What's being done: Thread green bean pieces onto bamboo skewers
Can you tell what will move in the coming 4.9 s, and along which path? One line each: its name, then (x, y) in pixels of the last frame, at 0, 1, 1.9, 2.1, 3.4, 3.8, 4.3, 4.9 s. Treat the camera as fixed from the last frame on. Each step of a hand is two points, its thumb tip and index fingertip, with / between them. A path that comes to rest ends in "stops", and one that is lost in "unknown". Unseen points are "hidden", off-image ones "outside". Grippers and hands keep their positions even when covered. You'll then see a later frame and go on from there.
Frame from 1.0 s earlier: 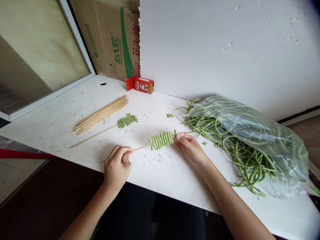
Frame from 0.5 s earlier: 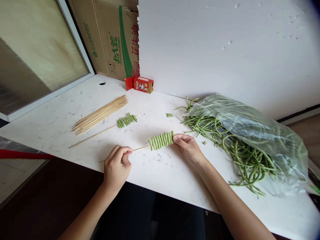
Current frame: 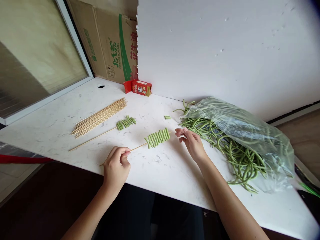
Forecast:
green bean piece: (167, 118) (167, 118) (174, 130) (177, 133) (173, 136) stops
right hand: (183, 129)/(177, 135) (169, 118)/(168, 119) (173, 131)/(173, 130) (178, 133)/(175, 133) (175, 136)/(171, 137) stops

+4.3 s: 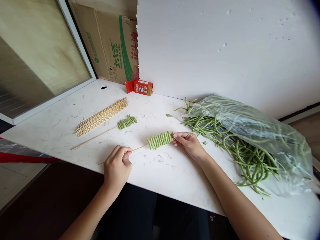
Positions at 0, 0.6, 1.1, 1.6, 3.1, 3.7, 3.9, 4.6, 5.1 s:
bamboo skewer loaded with green beans: (151, 143) (152, 144) (151, 144) (152, 144) (137, 133) (119, 124) stops
green bean piece: (173, 135) (173, 135) (172, 136) (173, 137) (155, 123) (136, 115) (136, 117) (137, 117) hidden
left hand: (125, 153)/(131, 152) (125, 152)/(132, 152) (125, 152)/(132, 152) (125, 153)/(132, 153) (113, 147)/(118, 145) (97, 135)/(102, 134) (97, 135)/(102, 135) (102, 134)/(103, 136) (84, 127)/(85, 127)
right hand: (175, 136)/(171, 136) (175, 135)/(171, 136) (175, 136)/(171, 137) (175, 136)/(172, 138) (186, 126)/(178, 129) (183, 129)/(175, 130) stops

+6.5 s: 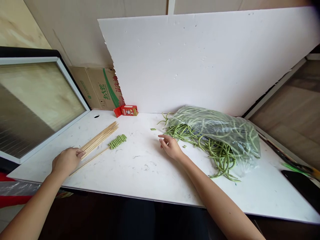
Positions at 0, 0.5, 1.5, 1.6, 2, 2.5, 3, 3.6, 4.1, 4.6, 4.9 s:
thin bamboo skewer: hidden hidden (129, 148) (131, 149) (132, 154) (133, 157) stops
green bean piece: (153, 129) (153, 129) (154, 132) (155, 134) (157, 138) (155, 142) (154, 142) (154, 143) stops
left hand: (84, 152)/(83, 155) (81, 152)/(80, 157) (120, 162)/(123, 163) (120, 163)/(124, 162) (118, 165)/(123, 163) (116, 167)/(123, 163) (116, 168)/(123, 164) (115, 168)/(123, 164) (115, 170)/(123, 165) (114, 171)/(123, 166) (113, 172)/(123, 166)
right hand: (160, 139)/(158, 137) (159, 140)/(157, 138) (155, 132)/(155, 133) (156, 135)/(156, 136) (158, 139)/(158, 140) (156, 144)/(156, 143) (156, 144)/(155, 144) (155, 144)/(155, 144) (154, 145)/(155, 145) (153, 147)/(155, 146) (153, 148)/(155, 146)

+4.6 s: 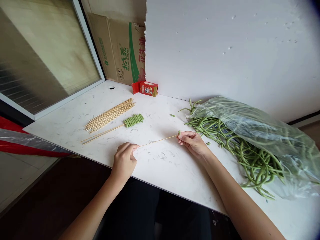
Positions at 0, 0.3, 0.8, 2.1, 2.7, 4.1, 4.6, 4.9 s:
thin bamboo skewer: (150, 143) (150, 143) (150, 144) (149, 145) (150, 145) (152, 147) stops
green bean piece: (179, 133) (179, 134) (179, 135) (178, 137) (177, 139) (167, 144) (164, 146) (164, 146)
right hand: (179, 137)/(178, 136) (178, 138)/(179, 136) (179, 140)/(179, 138) (177, 141)/(178, 139) (177, 143)/(177, 141) (165, 150)/(165, 145) (163, 151)/(163, 146) (163, 152)/(163, 147)

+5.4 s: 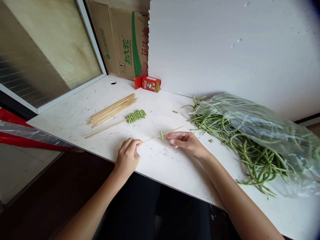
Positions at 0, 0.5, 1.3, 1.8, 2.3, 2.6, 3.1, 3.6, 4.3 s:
thin bamboo skewer: (153, 138) (149, 131) (121, 134) (124, 132) (125, 132) (141, 132) (148, 135) stops
green bean piece: (162, 135) (155, 127) (130, 131) (133, 128) (134, 128) (149, 129) (157, 133) stops
green bean piece: (175, 111) (174, 112) (174, 114) (178, 122) (180, 126) (181, 126) (179, 127) stops
left hand: (132, 148)/(142, 145) (131, 146)/(139, 140) (103, 148)/(114, 140) (106, 145)/(117, 137) (109, 141)/(118, 136) (123, 140)/(132, 136) (128, 143)/(138, 138) (127, 143)/(138, 139) (126, 146)/(138, 140)
right hand: (171, 143)/(168, 136) (177, 114)/(175, 111) (176, 114)/(176, 115) (179, 121)/(178, 123) (180, 126)/(179, 129) (182, 126)/(179, 128) (182, 127)/(178, 128) (181, 128)/(177, 129) (179, 128)/(176, 131)

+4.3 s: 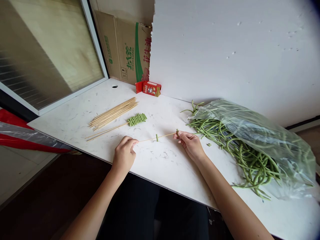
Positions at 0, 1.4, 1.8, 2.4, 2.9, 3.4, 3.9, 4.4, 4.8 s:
green bean piece: (178, 132) (176, 134) (176, 133) (176, 134) (175, 135) (176, 135) (175, 135) (169, 137) (171, 137)
right hand: (179, 132)/(176, 135) (178, 134)/(176, 135) (177, 134)/(175, 136) (177, 135)/(175, 135) (176, 135)/(174, 137) (177, 136)/(175, 136) (176, 135)/(174, 137) (171, 139)/(169, 142) (172, 138)/(171, 140)

